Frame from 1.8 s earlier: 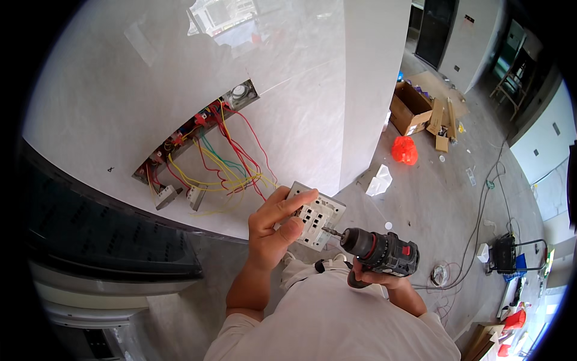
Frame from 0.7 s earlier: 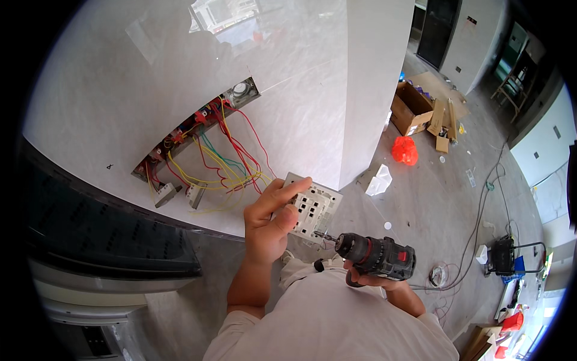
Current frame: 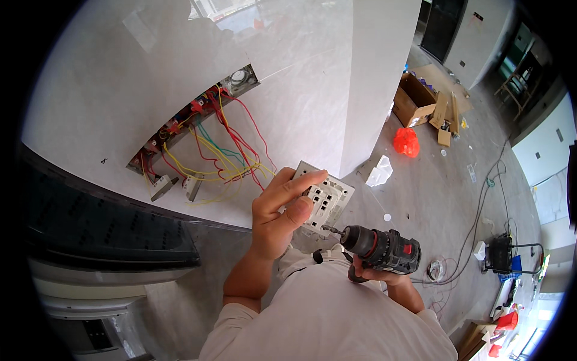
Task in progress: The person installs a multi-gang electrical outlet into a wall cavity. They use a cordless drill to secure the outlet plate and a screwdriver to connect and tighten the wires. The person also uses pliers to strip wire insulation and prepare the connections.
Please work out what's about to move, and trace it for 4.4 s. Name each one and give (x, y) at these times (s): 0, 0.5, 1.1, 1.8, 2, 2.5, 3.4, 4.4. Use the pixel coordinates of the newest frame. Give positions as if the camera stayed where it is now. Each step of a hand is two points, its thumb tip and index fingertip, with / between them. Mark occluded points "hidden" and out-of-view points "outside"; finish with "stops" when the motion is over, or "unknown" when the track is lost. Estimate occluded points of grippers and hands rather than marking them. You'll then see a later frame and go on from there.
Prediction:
black and red cordless drill: (383, 249) (385, 248) (386, 251) (383, 249) (384, 250) (386, 251) (387, 256) (380, 263)
white square switch module: (322, 199) (323, 197) (308, 168) (330, 184) (335, 185) (334, 186) (334, 193) (333, 202)
left hand: (310, 203)/(320, 174) (312, 203)/(321, 171) (282, 181)/(278, 161) (326, 217)/(313, 176) (331, 221)/(314, 181) (333, 222)/(317, 183) (331, 231)/(314, 188) (340, 240)/(317, 197)
right hand: (359, 274)/(360, 261) (362, 274)/(362, 258) (353, 267)/(356, 252) (351, 265)/(350, 247) (351, 267)/(345, 252) (351, 269)/(352, 257) (353, 278)/(354, 259) (349, 281)/(345, 264)

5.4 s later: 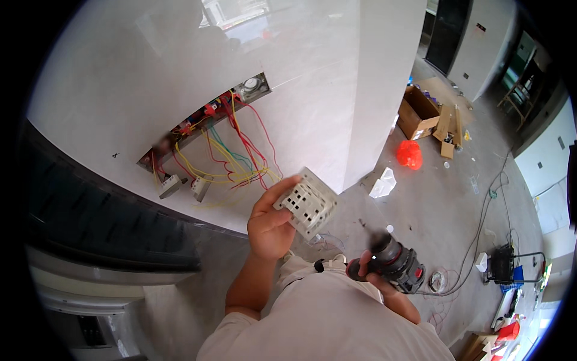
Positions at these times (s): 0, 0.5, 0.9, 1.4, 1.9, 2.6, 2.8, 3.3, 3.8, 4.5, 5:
black and red cordless drill: (395, 263) (362, 212) (301, 200) (278, 190) (299, 166) (268, 159) (265, 162) (270, 175) (262, 181) (287, 195) (278, 193)
white square switch module: (307, 203) (265, 216) (245, 214) (236, 194) (254, 185) (235, 180) (232, 181) (227, 182) (224, 181) (218, 180) (216, 180)
red wire with looped jumpers: (219, 162) (219, 162) (219, 162) (219, 162) (218, 161) (205, 159) (208, 158) (212, 159) (212, 160) (207, 160) (204, 160)
left hand: (285, 217)/(296, 180) (252, 219)/(253, 194) (230, 208)/(247, 191) (225, 191)/(238, 172) (224, 170)/(226, 163) (209, 170)/(214, 169) (213, 172)/(215, 169) (215, 176)/(216, 171) (212, 176)/(216, 173) (206, 182)/(207, 172) (204, 182)/(204, 175)
right hand: (366, 280)/(364, 259) (348, 228)/(346, 210) (270, 245)/(280, 193) (245, 232)/(257, 178) (269, 214)/(276, 161) (244, 206)/(252, 159) (242, 208)/(248, 162) (238, 182)/(241, 171) (231, 190)/(241, 153) (270, 226)/(267, 197) (268, 221)/(264, 199)

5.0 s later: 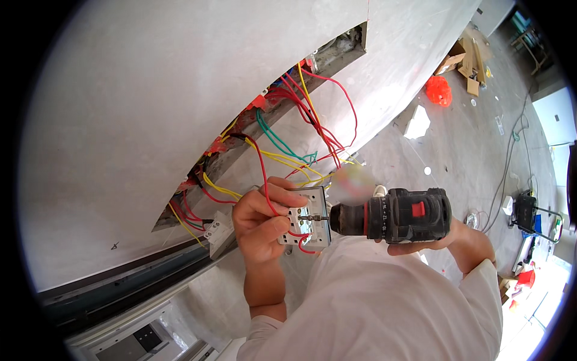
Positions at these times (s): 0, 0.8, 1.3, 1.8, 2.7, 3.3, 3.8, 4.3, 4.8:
black and red cordless drill: (398, 217) (397, 215) (397, 211) (397, 217) (414, 207) (418, 194) (408, 176) (402, 174) (400, 171)
white square switch module: (304, 218) (306, 216) (306, 214) (308, 216) (336, 215) (343, 211) stops
red wire with looped jumpers: (266, 185) (272, 184) (272, 181) (274, 180) (282, 185) (274, 192) (271, 199) (267, 200) (266, 201)
left hand: (283, 224)/(281, 215) (292, 224)/(287, 220) (296, 225)/(289, 222) (295, 222)/(289, 224) (316, 222)/(312, 196) (303, 238)/(304, 228) (313, 238)/(303, 233) (310, 232)/(299, 239) (306, 232)/(304, 239)
right hand: (391, 256)/(382, 228) (392, 255)/(382, 230) (392, 249)/(383, 227) (392, 249)/(383, 228) (365, 261)/(365, 193) (373, 249)/(373, 177) (377, 235)/(373, 139) (378, 239)/(368, 140) (379, 235)/(368, 140)

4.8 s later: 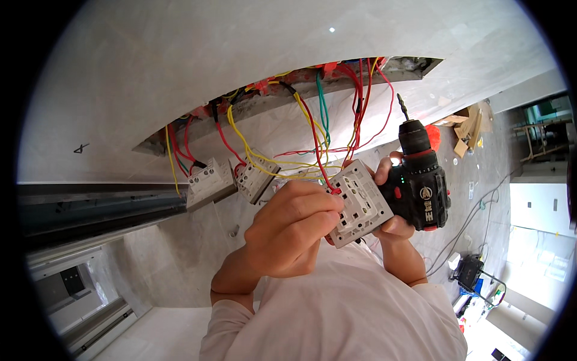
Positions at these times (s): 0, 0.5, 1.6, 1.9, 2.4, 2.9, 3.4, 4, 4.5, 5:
black and red cordless drill: (422, 183) (421, 184) (409, 175) (412, 174) (408, 169) (409, 170) (414, 171) (418, 239) (378, 263) (375, 263)
white square switch module: (357, 204) (355, 203) (353, 195) (357, 197) (355, 201) (360, 201) (368, 198) (375, 172) (376, 166) (373, 166)
red wire with looped jumpers: (317, 158) (316, 153) (320, 154) (320, 153) (324, 154) (323, 152) (323, 151) (321, 147) (317, 147) (312, 145)
left hand: (319, 210)/(333, 213) (325, 212)/(340, 211) (364, 219)/(349, 200) (344, 210)/(342, 199) (349, 214)/(349, 204) (342, 202)/(330, 153) (345, 194)/(369, 172) (358, 183)/(355, 152) (348, 180)/(348, 147) (347, 181)/(342, 150)
right hand: (388, 234)/(397, 148) (387, 218)/(398, 154) (387, 200)/(384, 157) (389, 197)/(388, 156) (392, 197)/(380, 154) (393, 199)/(382, 153) (399, 192)/(389, 156) (375, 247)/(392, 208) (361, 260)/(379, 227) (358, 260)/(375, 227)

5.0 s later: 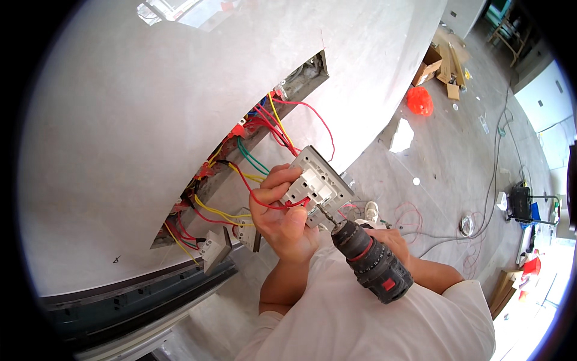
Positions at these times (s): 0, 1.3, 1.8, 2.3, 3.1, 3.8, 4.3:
black and red cordless drill: (374, 263) (365, 268) (364, 267) (356, 269) (372, 186) (354, 170) (351, 164)
white square switch module: (316, 186) (305, 198) (302, 199) (294, 202) (313, 216) (317, 223) (319, 220)
left hand: (297, 210)/(282, 188) (296, 226)/(281, 209) (304, 222)/(282, 207) (289, 217)/(281, 196) (286, 214)/(282, 205) (285, 233)/(291, 229) (288, 227)/(295, 223)
right hand: (360, 265)/(357, 232) (350, 271)/(346, 238) (350, 272)/(344, 239) (352, 271)/(339, 239) (344, 241)/(333, 159) (344, 225)/(308, 164) (349, 220)/(313, 158)

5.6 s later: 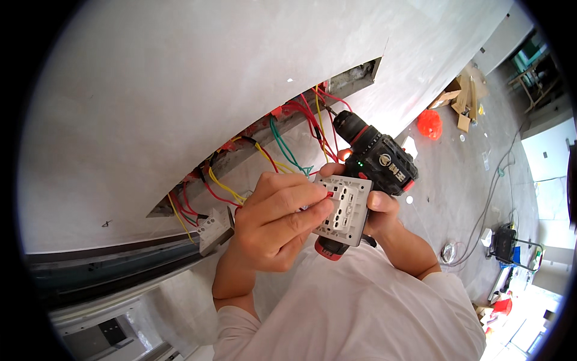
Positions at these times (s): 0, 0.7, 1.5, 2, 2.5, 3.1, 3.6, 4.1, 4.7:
black and red cordless drill: (379, 158) (387, 174) (395, 208) (393, 261) (393, 256) (387, 254) (382, 255) stops
white square switch module: (342, 208) (342, 219) (321, 201) (332, 193) (324, 192) stops
red wire with looped jumpers: (273, 164) (273, 175) (283, 193) (284, 186) (283, 190) (272, 191) (268, 187) (271, 188) (273, 186)
left hand: (317, 217)/(329, 204) (315, 226)/(324, 227) (331, 230)/(306, 189) (338, 225)/(311, 179) (332, 221)/(307, 181) (328, 219)/(298, 177) (326, 221)/(295, 171) (330, 219)/(298, 176) (331, 220)/(300, 174)
right hand: (374, 200)/(343, 152) (374, 219)/(351, 164) (373, 229)/(369, 179) (370, 258)/(374, 231) (363, 273)/(363, 246) (364, 278)/(364, 244) stops

